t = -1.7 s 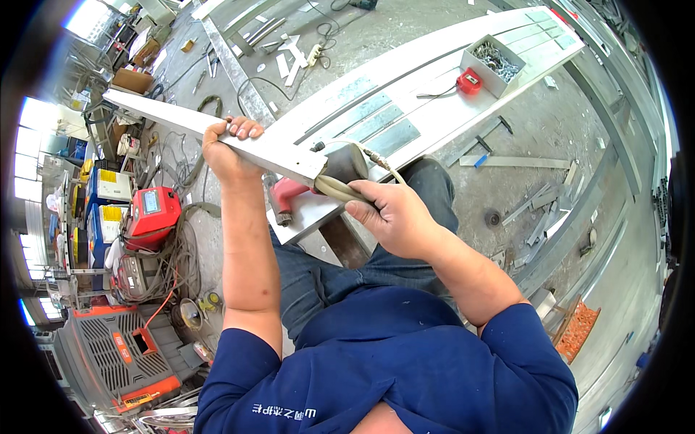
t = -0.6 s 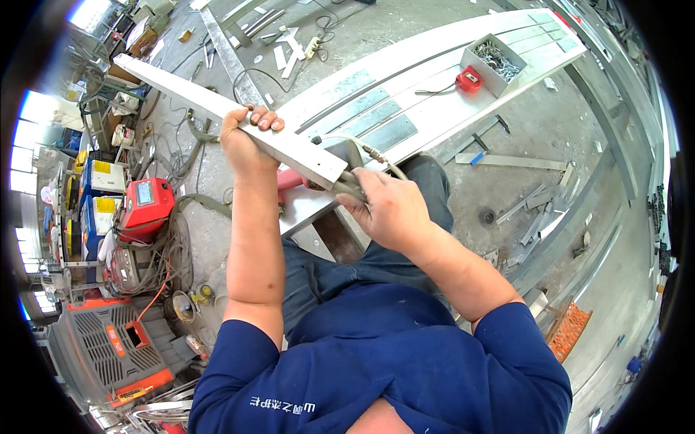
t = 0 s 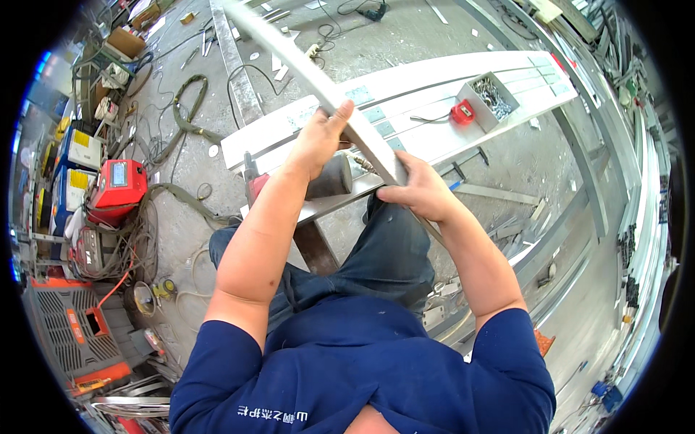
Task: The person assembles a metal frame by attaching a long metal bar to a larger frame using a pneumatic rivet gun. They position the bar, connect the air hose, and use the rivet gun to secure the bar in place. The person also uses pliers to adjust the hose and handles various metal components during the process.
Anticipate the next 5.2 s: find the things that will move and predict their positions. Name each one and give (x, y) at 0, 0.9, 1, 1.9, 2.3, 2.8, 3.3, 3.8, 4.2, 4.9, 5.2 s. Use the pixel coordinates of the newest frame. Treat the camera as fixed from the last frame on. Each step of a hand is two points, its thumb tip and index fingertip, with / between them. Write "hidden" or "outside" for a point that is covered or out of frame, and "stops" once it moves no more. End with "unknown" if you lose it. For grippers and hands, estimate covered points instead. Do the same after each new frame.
long white square metal tube: (317, 85) (439, 96) (443, 95) (445, 80) (376, 65) stops
beige air hose with metal coupler: (364, 165) (396, 186) (396, 188) (396, 188) (399, 183) (446, 171) (452, 164) (448, 159) (432, 146) (425, 130) (427, 131)
left hand: (350, 102)/(350, 114) (295, 223)/(291, 212) (296, 221)/(291, 212) (300, 204)/(292, 192) (312, 161)/(307, 153) (318, 160)/(315, 154) (319, 158)/(314, 154) (314, 165)/(315, 155) stops
right hand: (381, 194)/(386, 158) (445, 191)/(465, 175) (449, 188)/(473, 164) (477, 172)/(472, 142) (390, 170)/(391, 153) (350, 155)/(347, 152) (353, 151)/(352, 149) (328, 154)/(327, 152) (326, 156)/(324, 156) (327, 155)/(330, 161) (327, 155)/(331, 161)

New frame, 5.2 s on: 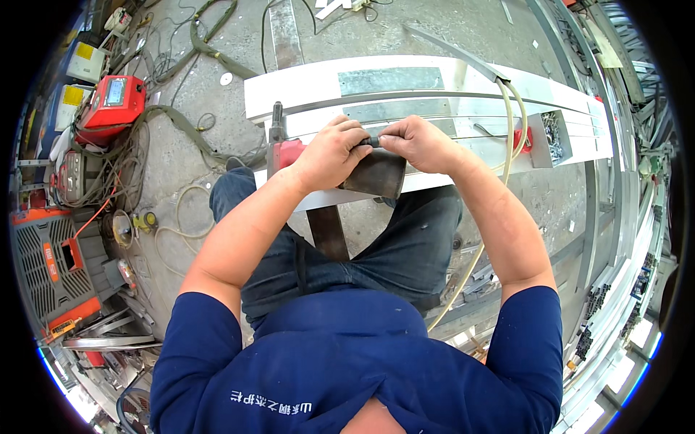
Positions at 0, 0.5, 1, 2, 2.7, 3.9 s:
beige air hose with metal coupler: (504, 165) (518, 167) (516, 164) (499, 181) (446, 214) (436, 220)
red and black pneumatic rivet gun: (350, 170) (350, 169) (346, 167) (333, 161) stops
left hand: (369, 150)/(367, 142) (365, 151)/(364, 142) (361, 147)/(358, 137) (492, 199)/(502, 179) (457, 201)/(461, 211) (388, 209)/(400, 203)
right hand: (383, 143)/(383, 149) (413, 160)/(408, 158) (441, 183)/(426, 177) (482, 192)/(468, 181) (433, 224)/(443, 206) (410, 250)/(446, 225)

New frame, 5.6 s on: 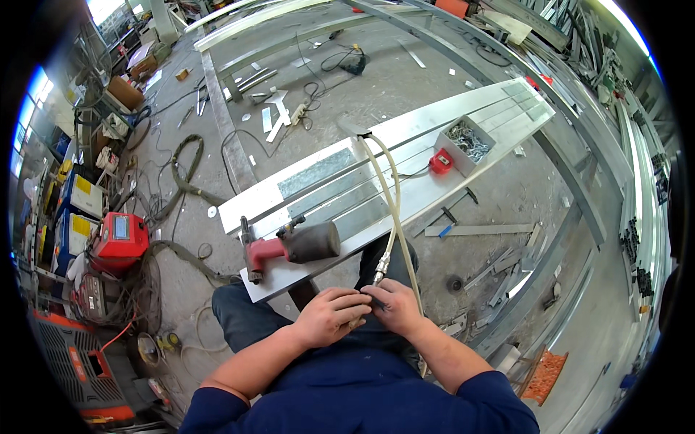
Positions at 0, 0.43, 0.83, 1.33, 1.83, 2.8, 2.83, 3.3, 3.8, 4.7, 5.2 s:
beige air hose with metal coupler: (382, 267) (392, 245) (373, 252) (380, 220) (358, 200) (300, 207) (302, 209) (294, 223) (280, 203) stops
left hand: (359, 318)/(368, 299) (306, 326)/(302, 306) (259, 298)/(256, 283) (198, 331)/(198, 321) (175, 385)/(177, 380) (191, 396)/(189, 390) (188, 393)/(186, 386) (167, 383)/(168, 382) (162, 377)/(165, 380) (129, 225)/(132, 227) (146, 114)/(147, 119)
right hand: (372, 299)/(367, 286) (368, 273)/(373, 272) (350, 284)/(351, 275) (346, 279)/(355, 266) (318, 203)/(347, 212) (267, 265)/(284, 260) (266, 268)/(284, 263) (255, 278)/(271, 272) (256, 248)/(270, 251) (225, 109)/(239, 113) (238, 100)/(243, 110)

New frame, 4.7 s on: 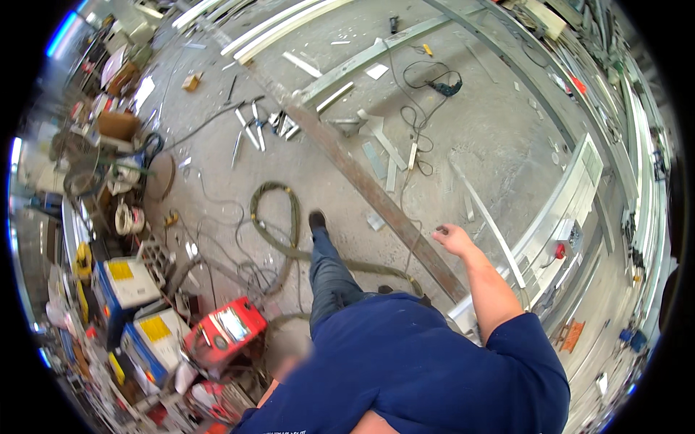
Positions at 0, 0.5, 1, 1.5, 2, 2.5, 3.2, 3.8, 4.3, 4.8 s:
rusty metal scissors: hidden hidden hidden (413, 35) (413, 35) (413, 35) (430, 39) (422, 144) (413, 249) outside
left hand: (303, 353)/(304, 351) (230, 209)/(231, 213) (298, 101)/(296, 104) (388, 46)/(378, 41) (408, 49)/(399, 39) (409, 49)/(401, 39) (401, 51)/(394, 39) (321, 76)/(323, 75) (312, 111)/(313, 110) (373, 254)/(371, 251)
right hand: (434, 237)/(439, 232) (475, 248)/(474, 253) (475, 214)/(476, 222) (440, 88)/(442, 94) (424, 70)/(428, 70) (412, 67)/(415, 68) (421, 78)/(421, 80) (398, 205)/(401, 207) (401, 266)/(397, 273) (361, 374)/(361, 370)

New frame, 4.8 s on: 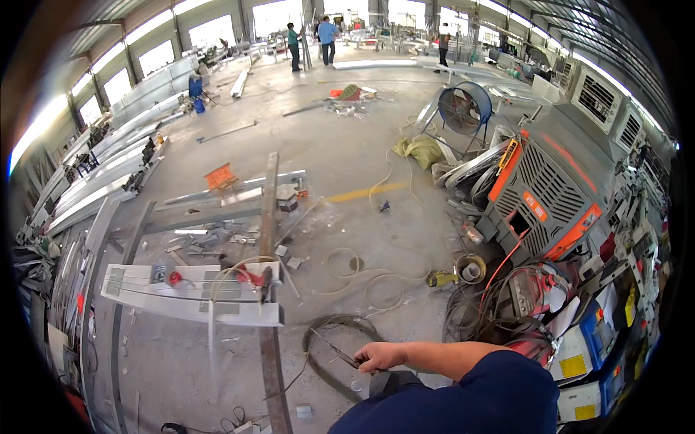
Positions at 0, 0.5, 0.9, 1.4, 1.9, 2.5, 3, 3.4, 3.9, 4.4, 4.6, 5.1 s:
beige air hose with metal coupler: (226, 273) (226, 273) (226, 273) (226, 273) (226, 273) (226, 273) (226, 273) (226, 273) (226, 273) (256, 288) (257, 295) (239, 250)
rusty metal scissors: (345, 357) (341, 233) (336, 183) (336, 196) (284, 160) (207, 199) (211, 211) (222, 224) (229, 219) (217, 224) stops
left hand: (305, 424)/(307, 424) (346, 277)/(354, 277) (345, 235)/(341, 238) (313, 277)/(312, 287) (312, 241)/(315, 247) (293, 229)/(299, 230) (276, 188)/(280, 186) (284, 237)/(291, 235) (284, 251)/(290, 248) (265, 304)/(273, 309) (267, 321)/(277, 325) (253, 269)/(249, 275)
right hand: (357, 373)/(357, 373) (357, 298)/(353, 296) (361, 234)/(364, 232) (365, 225)/(363, 226) (321, 180)/(322, 182) (235, 201)/(237, 204) (219, 198)/(221, 198) (223, 213)/(224, 212) (229, 221)/(231, 222) (225, 237)/(225, 241) stops

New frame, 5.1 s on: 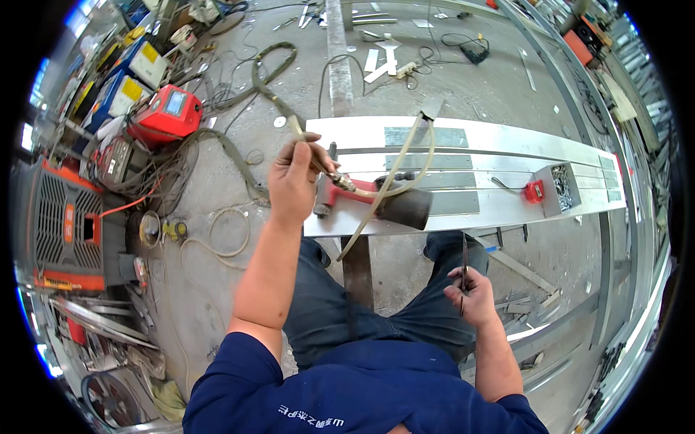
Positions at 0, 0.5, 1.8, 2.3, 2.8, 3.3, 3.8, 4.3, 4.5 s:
beige air hose with metal coupler: (343, 182) (387, 219) (402, 246) (403, 250) stops
rusty metal scissors: (464, 273) (461, 268) (468, 301) (451, 307) stops
left hand: (305, 146)/(320, 137) (401, 249)/(406, 238) (449, 297)/(459, 285) (438, 299)/(448, 288) (440, 301)/(449, 289) (442, 301)/(450, 289) (443, 301)/(449, 291) (443, 302)/(446, 293) (441, 305)/(444, 296)
right hand: (443, 290)/(450, 279) (439, 298)/(449, 277) (431, 333)/(474, 293) (416, 338)/(468, 293) (417, 342)/(463, 297) (418, 337)/(465, 300) (423, 332)/(461, 310) (425, 330)/(462, 316) (426, 330)/(464, 316)

